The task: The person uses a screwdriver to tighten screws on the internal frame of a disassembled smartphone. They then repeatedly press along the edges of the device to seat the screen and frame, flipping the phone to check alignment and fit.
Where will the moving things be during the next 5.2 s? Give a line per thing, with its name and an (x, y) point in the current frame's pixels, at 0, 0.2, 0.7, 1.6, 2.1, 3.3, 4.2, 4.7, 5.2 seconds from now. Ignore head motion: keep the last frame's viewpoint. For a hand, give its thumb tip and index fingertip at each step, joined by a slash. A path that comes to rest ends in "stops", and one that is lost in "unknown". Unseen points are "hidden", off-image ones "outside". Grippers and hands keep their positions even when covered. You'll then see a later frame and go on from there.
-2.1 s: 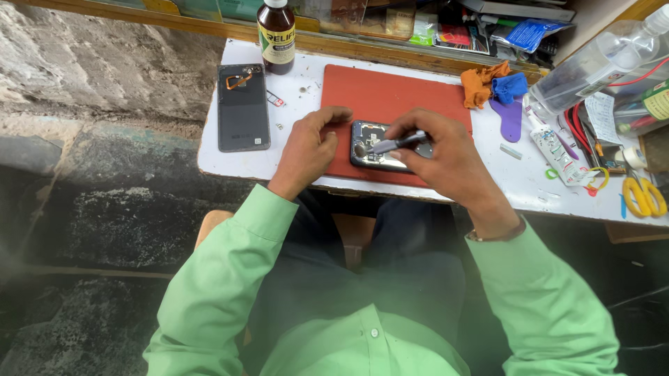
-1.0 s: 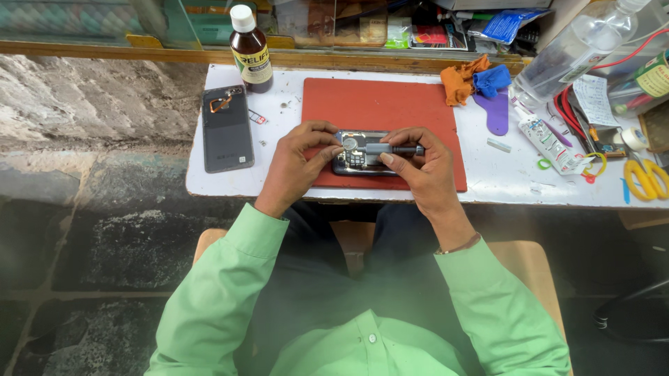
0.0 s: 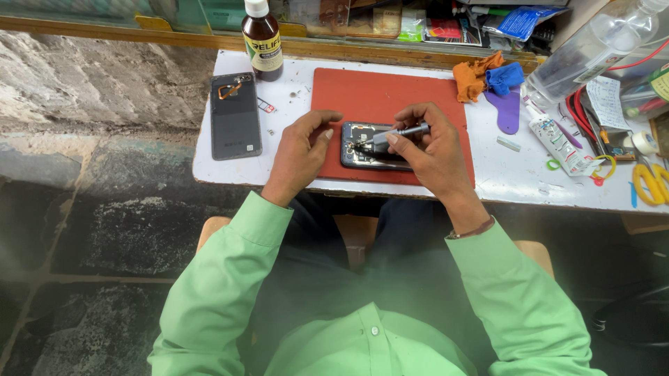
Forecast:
grey precision screwdriver: (395, 135) (389, 132) (379, 124) (364, 113) (357, 111) (379, 118) (351, 114) stops
left hand: (329, 131)/(337, 116) (327, 132)/(336, 117) (322, 135)/(335, 116) (343, 164)/(342, 113) (350, 169)/(341, 112) stops
right hand: (392, 136)/(399, 120) (386, 134)/(393, 117) (369, 125)/(378, 108) (351, 118)/(362, 104) (355, 122)/(353, 111) (376, 123)/(382, 110) (346, 125)/(337, 107) (342, 126)/(327, 106) (342, 127)/(335, 105)

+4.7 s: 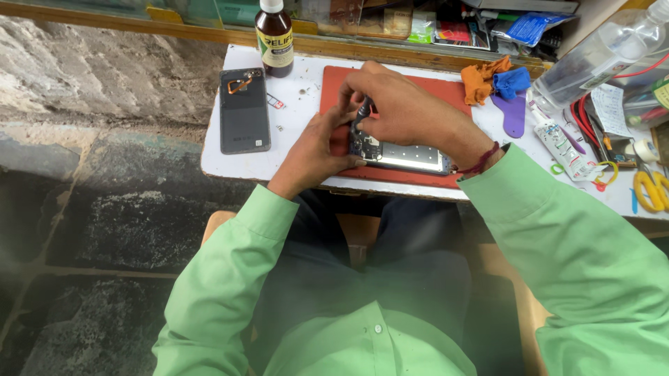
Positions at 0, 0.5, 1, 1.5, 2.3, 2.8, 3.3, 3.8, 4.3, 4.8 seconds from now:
grey precision screwdriver: (363, 112) (367, 112) (403, 121) (410, 129) (410, 129) (404, 122) (396, 115) (380, 101) (391, 103) (392, 103)
left hand: (360, 166)/(353, 102) (362, 167)/(353, 102) (355, 147)/(354, 106) (359, 139)/(356, 132) (356, 132)/(354, 124) (344, 138)/(350, 119) (341, 139)/(350, 118) (337, 139)/(348, 119) (333, 139)/(347, 118) (330, 140)/(346, 116)
right hand: (357, 122)/(343, 102) (357, 123)/(352, 101) (401, 131)/(406, 111) (410, 139)/(426, 119) (411, 136)/(425, 121) (402, 129)/(414, 111) (390, 126)/(395, 107) (368, 107)/(378, 93) (379, 97)/(386, 91) (381, 98)/(389, 90)

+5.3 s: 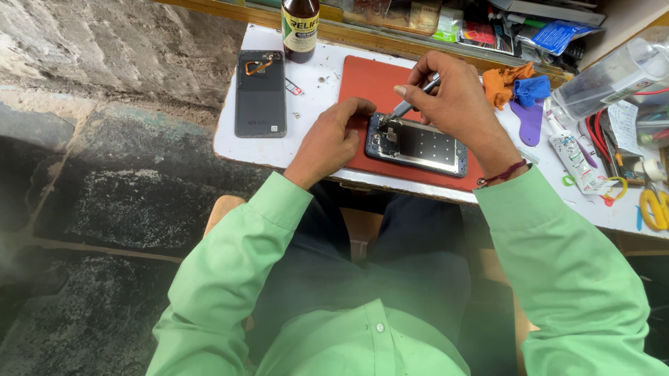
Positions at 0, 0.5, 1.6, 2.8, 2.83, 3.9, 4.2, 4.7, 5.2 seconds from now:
grey precision screwdriver: (412, 100) (399, 102) (393, 96) (431, 120) (430, 120) (433, 114) (426, 109) (418, 103) (390, 89)
left hand: (349, 132)/(369, 108) (348, 132)/(367, 108) (346, 133)/(365, 107) (375, 127)/(372, 116) (375, 128)/(372, 117) (373, 132)/(374, 115) (372, 137)/(374, 115) stops
right hand: (399, 91)/(414, 89) (385, 105)/(396, 93) (378, 95)/(393, 75) (430, 130)/(446, 110) (430, 131)/(446, 111) (434, 114)/(447, 106) (424, 109)/(435, 99) (413, 102)/(425, 92) (376, 81)/(389, 73)

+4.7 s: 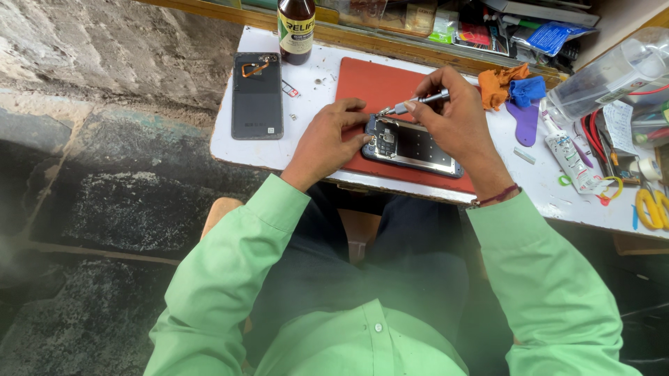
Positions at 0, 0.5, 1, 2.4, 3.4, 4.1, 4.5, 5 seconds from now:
grey precision screwdriver: (414, 103) (386, 89) (389, 89) (388, 89) (390, 94) (390, 90) stops
left hand: (366, 138)/(369, 118) (365, 138)/(366, 118) (364, 138)/(365, 118) (365, 139)/(355, 96) stops
right hand: (409, 103)/(420, 92) (371, 82)/(385, 73) (376, 82)/(390, 75) (390, 93)/(377, 81) (380, 88)/(389, 76) (376, 72)/(384, 61) (380, 97)/(380, 73) (384, 98)/(387, 73)

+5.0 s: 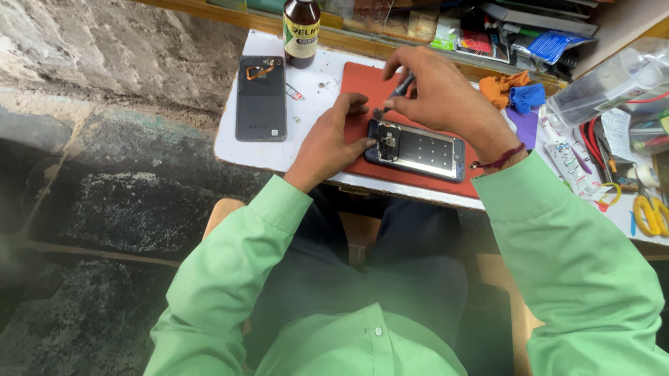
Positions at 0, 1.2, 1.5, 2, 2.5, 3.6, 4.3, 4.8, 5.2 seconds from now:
grey precision screwdriver: (397, 93) (417, 121) (440, 115) (516, 153) (513, 150) (489, 174) (476, 185) (512, 149) (501, 146)
disassembled smartphone frame: (415, 149) (415, 149) (416, 150) (422, 148) (428, 147) (422, 149) (420, 149) (420, 151) (423, 146)
left hand: (370, 143)/(362, 100) (369, 138)/(364, 107) (377, 146)/(368, 106) (385, 171)/(385, 106) (390, 169)/(388, 107) (385, 167)/(385, 104) (385, 168)/(383, 106) (385, 173)/(380, 108) (387, 173)/(389, 104)
right hand: (387, 103)/(390, 78) (416, 127)/(423, 114) (443, 119)/(452, 109) (514, 155)/(527, 151) (504, 152)/(519, 148) (487, 180)/(492, 169) (471, 189)/(475, 178) (512, 151)/(519, 142) (505, 151)/(512, 147)

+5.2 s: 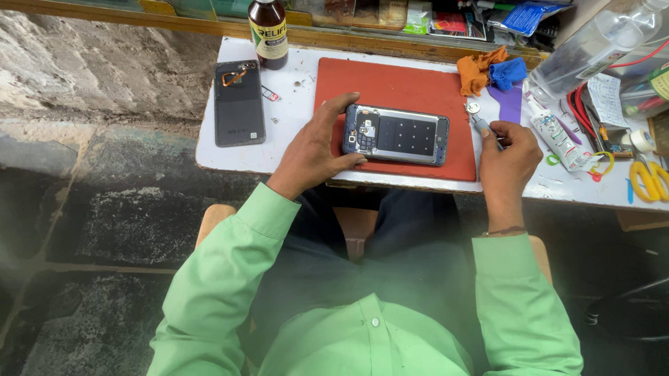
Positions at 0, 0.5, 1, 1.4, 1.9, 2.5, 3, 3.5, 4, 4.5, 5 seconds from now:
grey precision screwdriver: (482, 127) (487, 135) (483, 120) (412, 135) (395, 143) (401, 129) (394, 115) (384, 113) (383, 113) (383, 113) (376, 111)
left hand: (364, 165)/(356, 95) (364, 163)/(356, 96) (360, 165)/(349, 98) (364, 149)/(355, 108) (354, 133)/(354, 131) (343, 124)/(350, 114) (358, 160)/(349, 100) stops
right hand: (486, 132)/(493, 127) (468, 135)/(483, 125) (479, 127)/(486, 110) (419, 135)/(416, 127) (400, 144)/(397, 134) (401, 129)/(406, 115) (386, 117)/(394, 93) (378, 115)/(386, 91) (378, 114)/(384, 92) (377, 114)/(383, 93) (367, 112)/(378, 97)

